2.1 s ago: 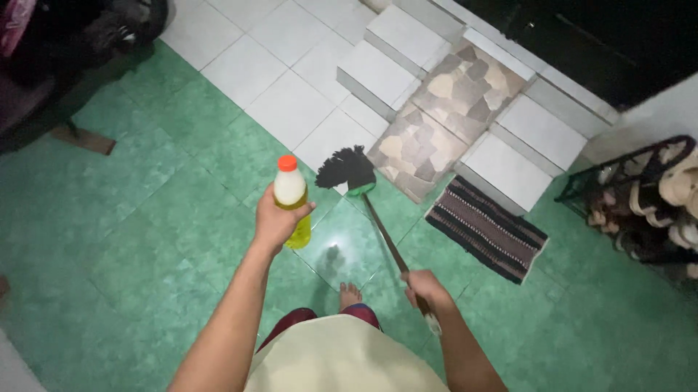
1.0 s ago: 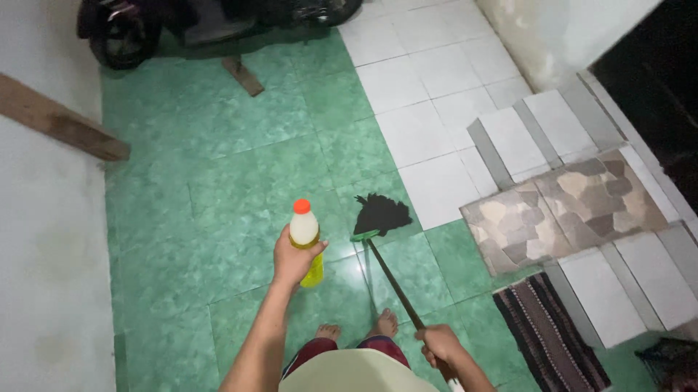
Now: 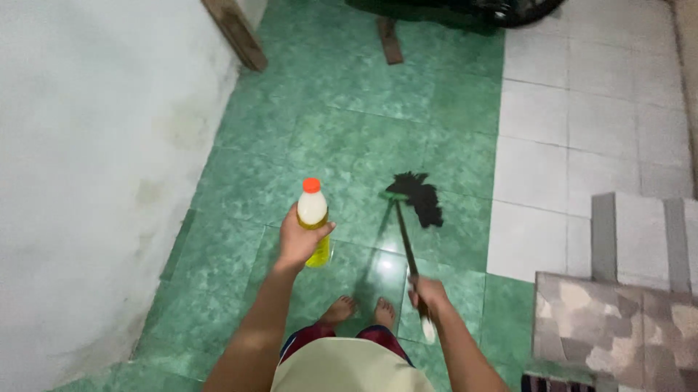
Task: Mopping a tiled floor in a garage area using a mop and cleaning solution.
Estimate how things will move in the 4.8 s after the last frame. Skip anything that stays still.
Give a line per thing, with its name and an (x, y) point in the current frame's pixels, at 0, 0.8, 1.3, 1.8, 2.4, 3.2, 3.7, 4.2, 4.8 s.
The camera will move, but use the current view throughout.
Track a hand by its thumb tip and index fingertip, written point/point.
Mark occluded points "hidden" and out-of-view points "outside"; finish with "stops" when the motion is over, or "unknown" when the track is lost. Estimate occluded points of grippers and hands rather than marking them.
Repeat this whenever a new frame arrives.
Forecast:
orange-capped bottle of yellow cleaner: (313, 220) (284, 216) (224, 203) (193, 191) (162, 154) (158, 151) (148, 148) (137, 177) (77, 187)
black string mop with dark handle: (405, 234) (371, 230) (341, 199) (308, 193) (288, 161) (258, 151) (235, 151) (227, 167) (188, 186)
left hand: (331, 223)/(312, 208) (305, 217)/(288, 205) (244, 201)/(226, 191) (212, 187)/(193, 180) (184, 149)/(165, 144) (177, 143)/(154, 140) (166, 140)/(146, 140) (155, 167)/(136, 169) (97, 178)/(79, 176)
right hand: (410, 275)/(412, 292) (390, 287)/(390, 297) (353, 244)/(357, 256) (328, 226)/(334, 234) (306, 203)/(311, 212) (286, 187)/(292, 191) (261, 175)/(267, 182) (261, 199)/(268, 207) (214, 210)/(219, 219)

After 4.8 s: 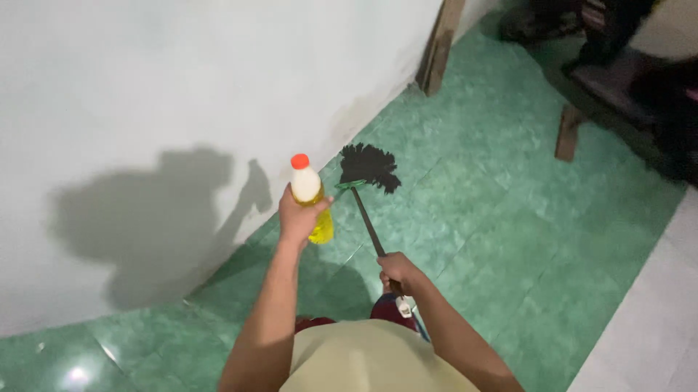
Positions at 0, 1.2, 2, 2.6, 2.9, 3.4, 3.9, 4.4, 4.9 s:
orange-capped bottle of yellow cleaner: (309, 196) (278, 241) (371, 288) (405, 316) (423, 329) (468, 351) (499, 328) (512, 304) (552, 319)
black string mop with dark handle: (364, 216) (358, 302) (423, 334) (460, 319) (458, 366) (483, 353) outside (521, 356) outside
left hand: (332, 198)/(313, 184) (300, 250)/(289, 229) (390, 306)/(380, 274) (422, 338)/(415, 304) (440, 351)/(433, 315) (483, 378)/(479, 341) (512, 357)/(513, 323) (524, 328)/(524, 300) (562, 346)/(563, 313)
right hand: (379, 255)/(378, 265) (365, 385)/outside outside (451, 359)/(447, 372) outside outside outside outside outside

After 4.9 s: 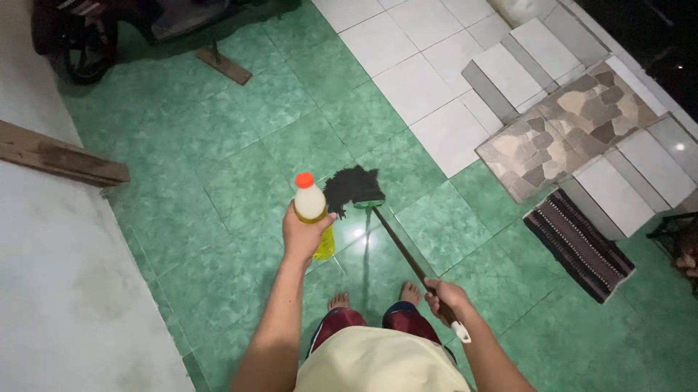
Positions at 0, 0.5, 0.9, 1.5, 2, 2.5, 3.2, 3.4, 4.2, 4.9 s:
orange-capped bottle of yellow cleaner: (312, 213) (357, 190) (422, 155) (446, 148) (445, 125) (432, 101) (503, 104) (520, 106) (543, 147) (564, 200)
black string mop with dark handle: (393, 235) (404, 181) (473, 197) (478, 160) (486, 175) (478, 139) (516, 140) (523, 139) (540, 162) (564, 226)
left hand: (334, 216)/(312, 200) (379, 192)/(357, 179) (443, 157)/(422, 144) (467, 154)/(445, 137) (464, 130)/(448, 115) (451, 107)/(436, 92) (521, 111)/(503, 98) (539, 115)/(519, 98) (565, 153)/(544, 138) (588, 202)/(560, 183)
right hand: (426, 278)/(430, 289) (427, 213)/(432, 222) (510, 243)/(519, 256) (483, 184)/(488, 190) (496, 220)/(500, 225) (480, 167)/(485, 172) (525, 175)/(532, 184) (537, 175)/(547, 181) (553, 191)/(562, 196) (601, 269)/(613, 278)

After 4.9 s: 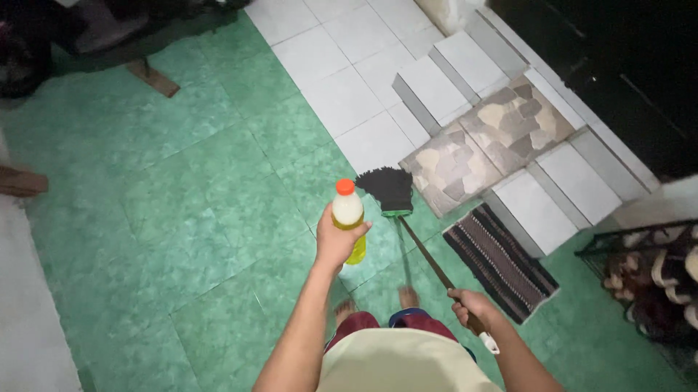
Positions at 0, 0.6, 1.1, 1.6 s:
orange-capped bottle of yellow cleaner: (349, 220) (400, 216) (447, 227) (400, 256)
black string mop with dark handle: (419, 244) (447, 221) (469, 230) (450, 228)
left hand: (370, 222)/(350, 202) (422, 216)/(399, 201) (470, 227)/(443, 212) (422, 248)/(393, 241)
right hand: (450, 290)/(457, 300) (475, 262)/(485, 271) (496, 270)/(503, 276) (493, 268)/(503, 278)

